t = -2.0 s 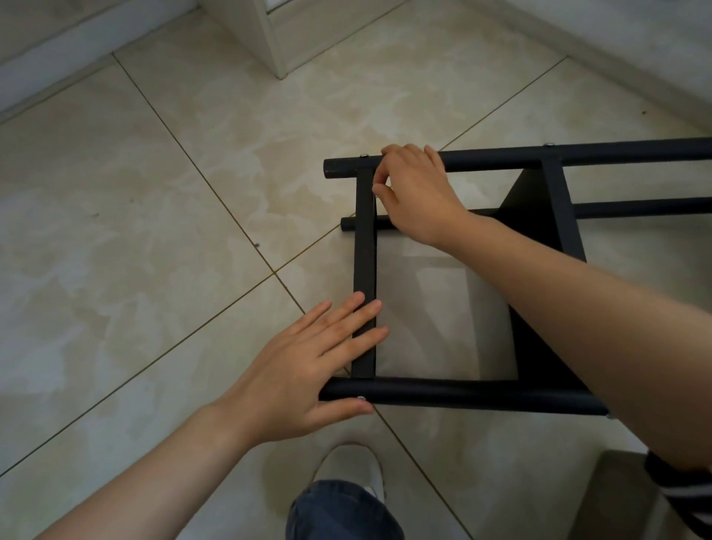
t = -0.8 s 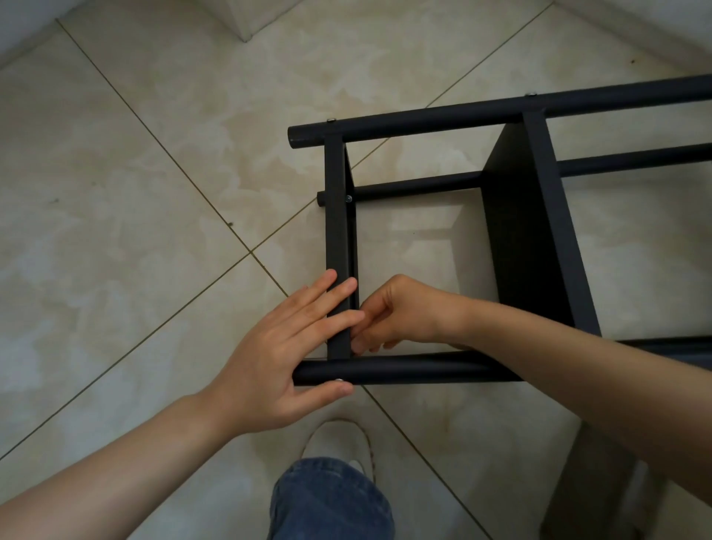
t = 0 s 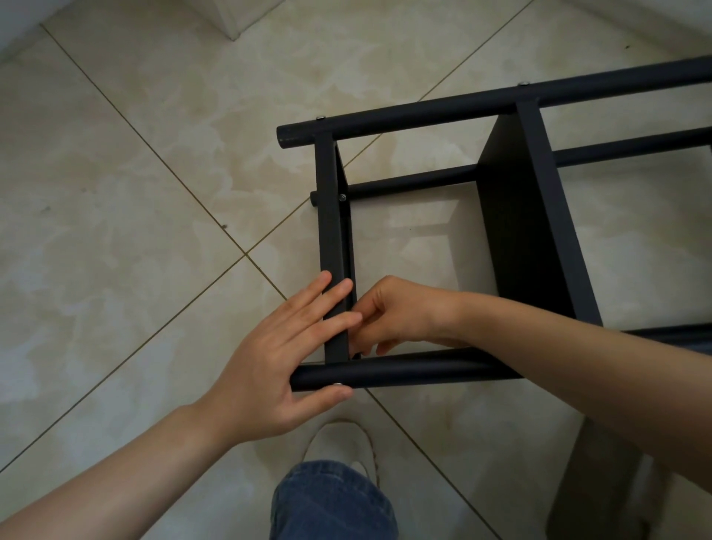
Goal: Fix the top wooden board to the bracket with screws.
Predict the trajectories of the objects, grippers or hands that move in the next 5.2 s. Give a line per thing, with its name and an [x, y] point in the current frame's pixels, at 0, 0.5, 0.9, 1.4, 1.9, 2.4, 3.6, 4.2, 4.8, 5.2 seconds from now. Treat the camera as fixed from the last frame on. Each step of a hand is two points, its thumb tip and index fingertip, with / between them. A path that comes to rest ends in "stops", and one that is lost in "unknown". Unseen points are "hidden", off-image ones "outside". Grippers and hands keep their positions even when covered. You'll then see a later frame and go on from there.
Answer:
right hand: [347, 346]/[341, 347] [342, 349]/[334, 357] [341, 348]/[341, 360] [338, 355]/[337, 364] [340, 355]/[340, 363] [343, 352]/[342, 362] [340, 354]/[335, 367] [344, 347]/[336, 356] [345, 354]/[344, 364] [344, 357]/[341, 368]

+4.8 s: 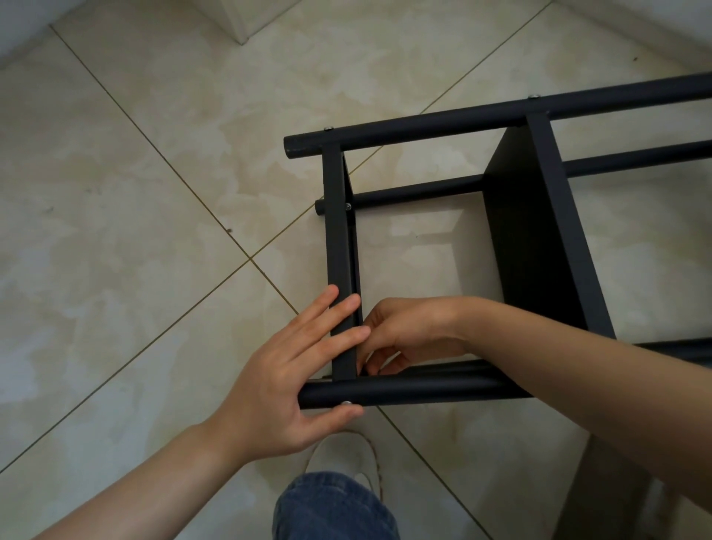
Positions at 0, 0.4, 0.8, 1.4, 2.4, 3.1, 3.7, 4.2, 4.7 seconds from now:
black three-tier shelf rack: [535, 243] [535, 242] [536, 240] [536, 240] [536, 241] [531, 240] [550, 257] [636, 239] hidden
left hand: [368, 393]/[366, 321] [368, 394]/[366, 321] [367, 395]/[368, 321] [369, 395]/[366, 322] [369, 398]/[367, 323] [366, 421]/[328, 304] [337, 373]/[328, 319] [360, 374]/[349, 299] unknown
right hand: [352, 363]/[350, 373] [351, 366]/[348, 377] [351, 365]/[351, 378] [351, 369]/[343, 376] [350, 373]/[359, 375] [361, 350]/[352, 372] [398, 390]/[362, 354] [472, 367]/[420, 323] unknown

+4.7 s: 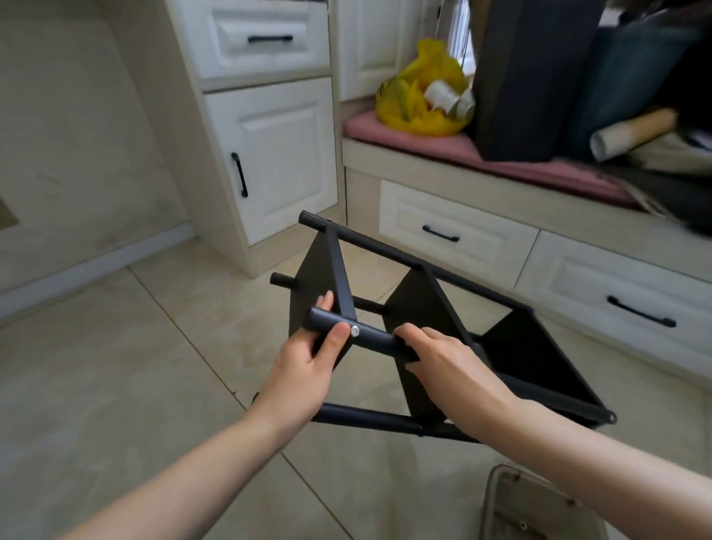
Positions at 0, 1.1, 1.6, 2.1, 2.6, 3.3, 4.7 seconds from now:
black three-tier shelf rack: [428, 340] [450, 341] [457, 342] [490, 373] [543, 401] [544, 405] [695, 487]
left hand: [342, 320]/[329, 285] [426, 261]/[432, 235] [435, 275]/[418, 189] [566, 311]/[509, 240] outside/[655, 269] outside outside
right hand: [402, 360]/[391, 338] [510, 311]/[517, 289] [531, 314]/[535, 294] [582, 320]/[577, 294] [674, 340]/[667, 304] outside outside

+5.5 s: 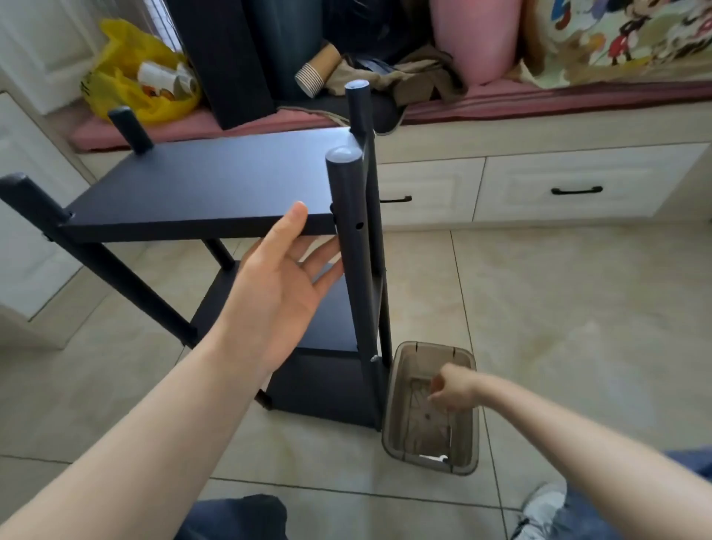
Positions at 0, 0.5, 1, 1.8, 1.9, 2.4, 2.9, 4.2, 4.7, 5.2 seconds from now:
black three-tier shelf rack: [300, 312] [307, 313] [315, 309] [321, 300] [313, 305] [290, 312] [284, 303] [282, 311] stops
translucent brown plastic bin: [432, 406] [443, 406] [466, 409] stops
silver screw: hidden hidden hidden hidden hidden [402, 309] [372, 233] stops
left hand: [307, 207]/[337, 218] [325, 230]/[356, 222] [329, 225]/[358, 221] [339, 232]/[351, 224] [338, 233]/[353, 228] [338, 230]/[354, 216] [322, 205]/[347, 211] [321, 201]/[350, 210] [320, 206]/[348, 209] [318, 208]/[344, 210]
right hand: [428, 401]/[438, 401] [414, 472]/[425, 451] [475, 428]/[479, 427] [462, 414]/[453, 412] [453, 418]/[450, 414] [407, 319]/[417, 305] [377, 262]/[403, 246] [350, 247]/[375, 239] [345, 244]/[371, 237] [355, 248]/[376, 238]

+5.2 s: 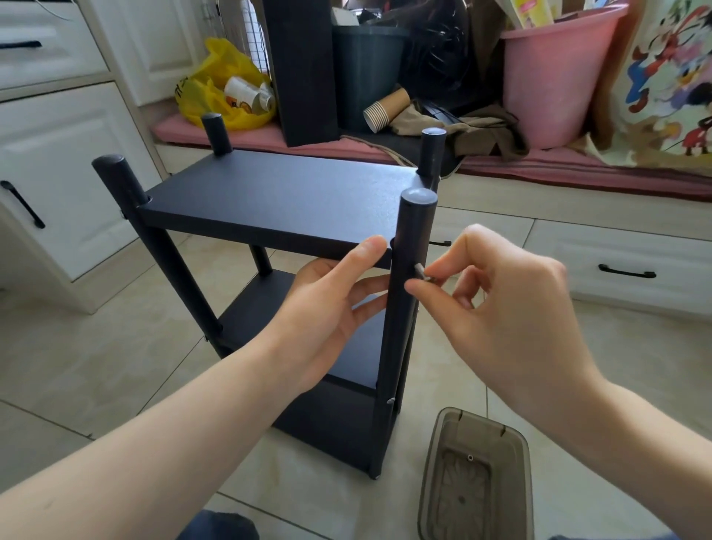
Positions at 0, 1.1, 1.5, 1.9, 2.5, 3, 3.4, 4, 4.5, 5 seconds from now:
silver screw: [424, 274] [418, 265] [417, 268] [413, 263] [414, 261] [413, 258] [410, 258] [415, 257] [412, 258] [410, 260]
left hand: [377, 240]/[399, 246] [380, 233]/[405, 246] [379, 233]/[408, 244] [375, 228]/[404, 243] [373, 232]/[399, 246] [373, 228]/[397, 245] [385, 238]/[368, 275] [428, 258]/[396, 218] [420, 254]/[393, 217] [421, 257]/[401, 214]
right hand: [407, 286]/[433, 282] [406, 276]/[418, 274] [411, 280]/[428, 264] [408, 271]/[416, 222] [412, 264]/[413, 225] [408, 259]/[396, 215] [414, 266]/[400, 221] [422, 233]/[402, 221] [398, 216]/[379, 246] [406, 218]/[385, 242]

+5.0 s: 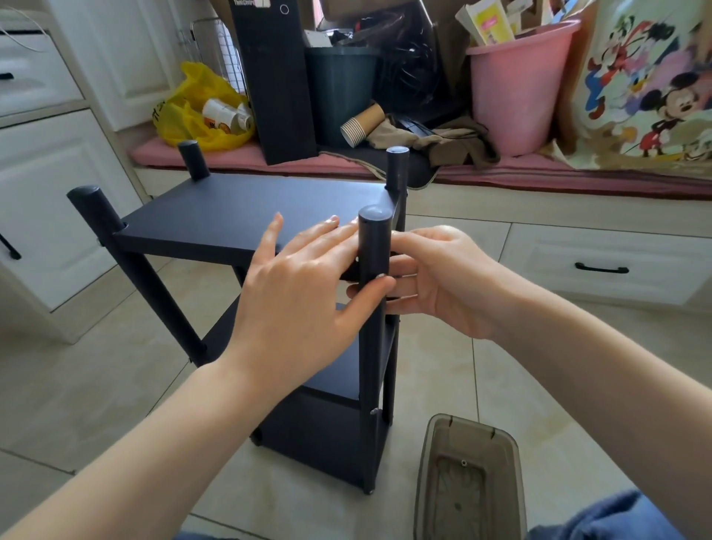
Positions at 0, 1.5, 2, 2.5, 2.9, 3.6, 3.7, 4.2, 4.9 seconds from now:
black three-tier shelf rack: [303, 345] [347, 334] [347, 338] [337, 347] [311, 352] [263, 309] [254, 305] [225, 332] [291, 360]
silver screw: [380, 276] [374, 273] [373, 272] [376, 269] hidden hidden hidden hidden [191, 400]
small metal nut: [464, 464] hidden hidden hidden [428, 355] hidden hidden hidden hidden
left hand: [390, 273]/[371, 232] [384, 260]/[360, 247] [381, 260]/[361, 246] [384, 260]/[363, 242] [395, 262]/[372, 233] [327, 177]/[325, 145] [287, 150]/[284, 123] [126, 201]/[128, 181] [191, 407]/[183, 374]
right hand: [376, 235]/[359, 258] [463, 459]/[461, 458] [468, 475]/[461, 473] [445, 446]/[449, 458] [435, 349]/[414, 362] [359, 247]/[343, 264] [337, 222]/[324, 240] [236, 218]/[228, 235] [255, 332]/[257, 345]

